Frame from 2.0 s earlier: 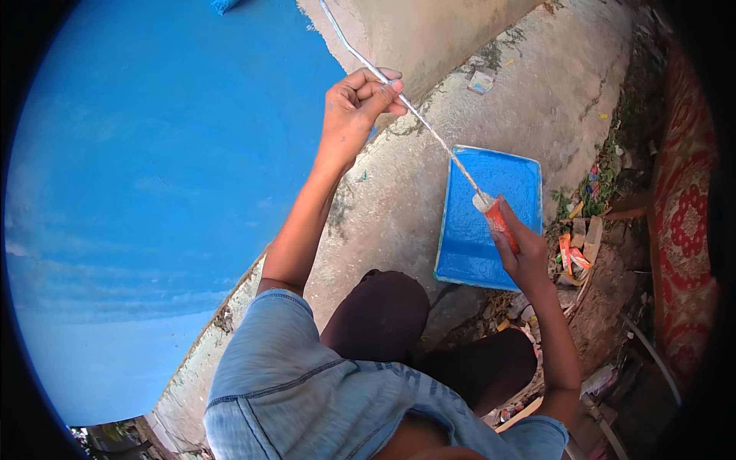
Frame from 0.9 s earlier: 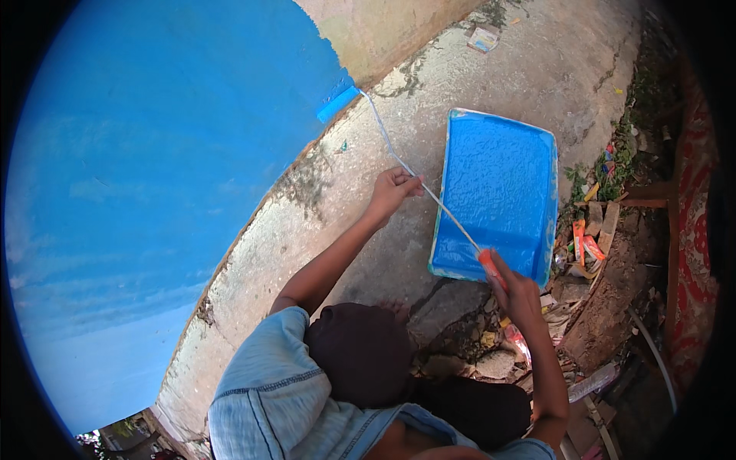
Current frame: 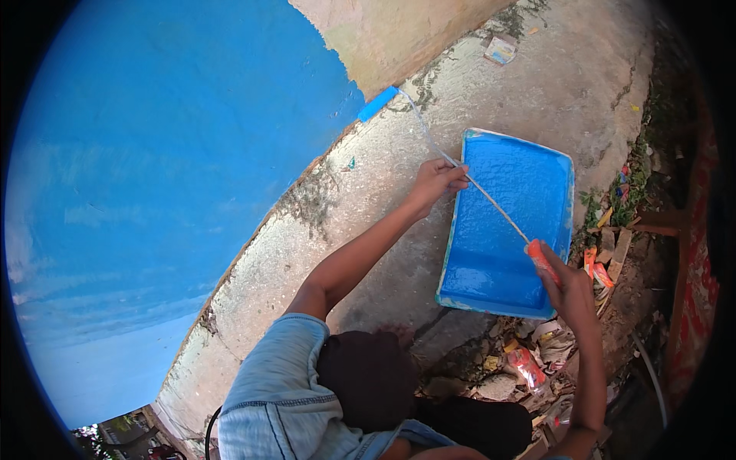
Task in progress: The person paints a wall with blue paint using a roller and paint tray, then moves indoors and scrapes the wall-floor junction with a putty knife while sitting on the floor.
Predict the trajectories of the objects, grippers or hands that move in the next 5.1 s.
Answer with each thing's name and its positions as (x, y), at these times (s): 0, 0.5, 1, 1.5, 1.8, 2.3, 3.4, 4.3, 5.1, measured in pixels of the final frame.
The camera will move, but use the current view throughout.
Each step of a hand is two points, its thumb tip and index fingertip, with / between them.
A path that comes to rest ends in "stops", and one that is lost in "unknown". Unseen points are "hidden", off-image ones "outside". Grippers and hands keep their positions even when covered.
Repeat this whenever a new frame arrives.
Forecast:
long paint roller with orange handle: (465, 174) (466, 169) (467, 168) (467, 174) (466, 151) (459, 139) (454, 147) (423, 41) (436, 42)
left hand: (466, 168)/(464, 172) (471, 165)/(468, 171) (474, 166)/(470, 169) (467, 168)/(464, 171) (478, 155)/(472, 155) (474, 144)/(467, 144) (470, 156)/(464, 156) (450, 68)/(441, 57) (451, 387)/(468, 352)
right hand: (542, 275)/(545, 245) (549, 276)/(551, 245) (548, 279)/(551, 249) (541, 277)/(545, 247) (554, 288)/(563, 256) (542, 278)/(552, 248) (532, 267)/(539, 241) (534, 228)/(547, 196) (556, 233)/(568, 201)

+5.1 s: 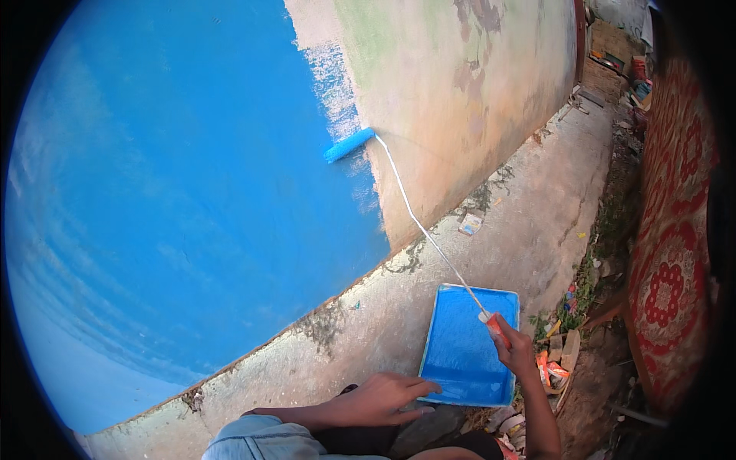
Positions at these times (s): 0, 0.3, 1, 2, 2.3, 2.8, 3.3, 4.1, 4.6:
long paint roller with orange handle: (423, 230) (413, 152) (402, 49) outside hidden hidden hidden hidden hidden
left hand: (426, 411)/(435, 389) (438, 396)/(444, 377) (434, 353)/(431, 338) (423, 337)/(419, 324) (431, 331)/(427, 320) (433, 327)/(428, 318) (431, 330)/(427, 319) (437, 339)/(431, 328) (432, 334)/(426, 324)
right hand: (496, 337)/(500, 314) (492, 284)/(498, 255) (528, 221)/(529, 180) outside unknown

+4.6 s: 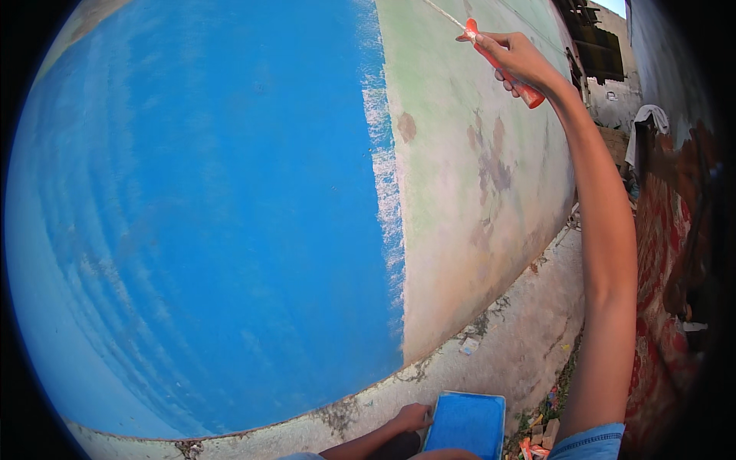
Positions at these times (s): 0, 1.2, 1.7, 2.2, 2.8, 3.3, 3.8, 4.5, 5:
long paint roller with orange handle: (451, 18) (482, 449) outside outside outside outside hidden hidden hidden
blue paint tray: (466, 426) (466, 426) (469, 437) (469, 431) (523, 398) (460, 458) (68, 390) hidden hidden
left hand: (432, 423)/(428, 416) (435, 439)/(432, 442) (432, 436)/(424, 445) (427, 428)/(425, 436) (458, 433)/(452, 439) outside unknown
right hand: (480, 39)/(472, 41) outside unknown

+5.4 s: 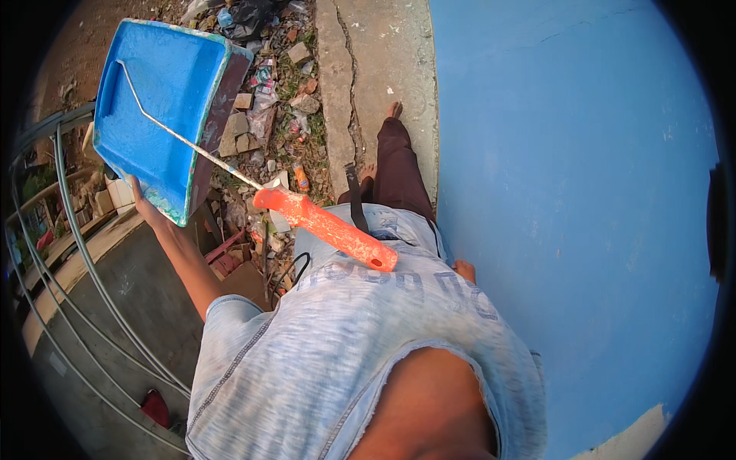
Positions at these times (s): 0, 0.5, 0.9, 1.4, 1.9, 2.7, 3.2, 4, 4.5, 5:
long paint roller with orange handle: (219, 162) (186, 72) outside hidden hidden hidden hidden hidden hidden hidden
blue paint tray: (168, 115) (148, 67) outside hidden hidden hidden hidden hidden hidden hidden
left hand: (133, 176)/(144, 164) (127, 113)/(137, 115) (137, 12)/(144, 22) unknown
right hand: (454, 259)/(451, 264) (456, 41)/(458, 51) outside outside unknown

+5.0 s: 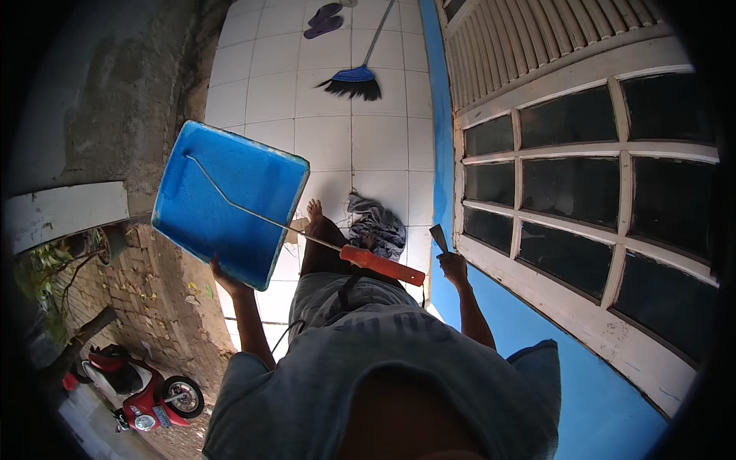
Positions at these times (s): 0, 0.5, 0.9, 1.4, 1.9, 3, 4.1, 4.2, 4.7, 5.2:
long paint roller with orange handle: (290, 229) (270, 87) (297, 4) outside outside outside outside outside outside outside
blue paint tray: (230, 204) (222, 61) outside outside outside outside outside outside outside outside
putty knife: (443, 246) (419, 199) (438, 132) outside (426, 5) outside hidden hidden hidden hidden
gray cloth: (376, 228) (376, 228) (376, 228) (376, 228) (376, 228) (376, 228) outside outside outside (450, 2)
left hand: (212, 257)/(222, 240) (192, 90)/(207, 93) outside/(231, 6) outside outside outside outside outside outside outside
right hand: (437, 264)/(434, 262) (414, 213)/(416, 218) (433, 142)/(433, 148) (415, 3)/(411, 5) (419, 8)/(415, 13) outside outside outside outside outside

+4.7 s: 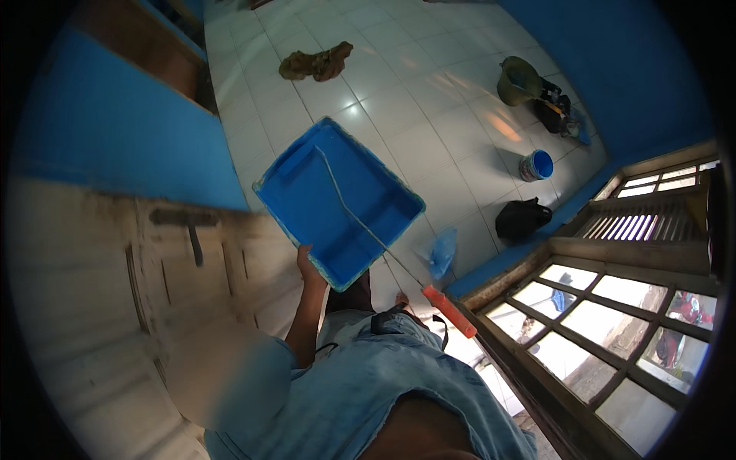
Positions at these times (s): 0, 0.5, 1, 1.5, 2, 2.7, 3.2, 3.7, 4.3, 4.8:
long paint roller with orange handle: (379, 242) (345, 85) (315, 35) outside outside outside outside outside (507, 33) (511, 70)
blue paint tray: (338, 202) (315, 48) (296, 1) outside outside outside outside outside (512, 21) (519, 59)
putty knife: hidden hidden (479, 76) outside outside (480, 54) (499, 8) outside (519, 36) (487, 38)
gray cloth: (498, 326) (479, 269) (452, 204) (452, 99) (415, 70) (447, 56) stops
left hand: (309, 245)/(316, 236) (287, 94)/(292, 100) (261, 44)/(266, 51) (295, 2)/(299, 9) outside outside outside outside (490, 27)/(487, 31) (499, 65)/(497, 68)
right hand: (492, 316)/(484, 319) (465, 270)/(456, 273) (472, 77)/(458, 79) outside outside (477, 52)/(476, 58) (494, 6)/(495, 10) outside (512, 31)/(509, 35) (483, 31)/(480, 33)

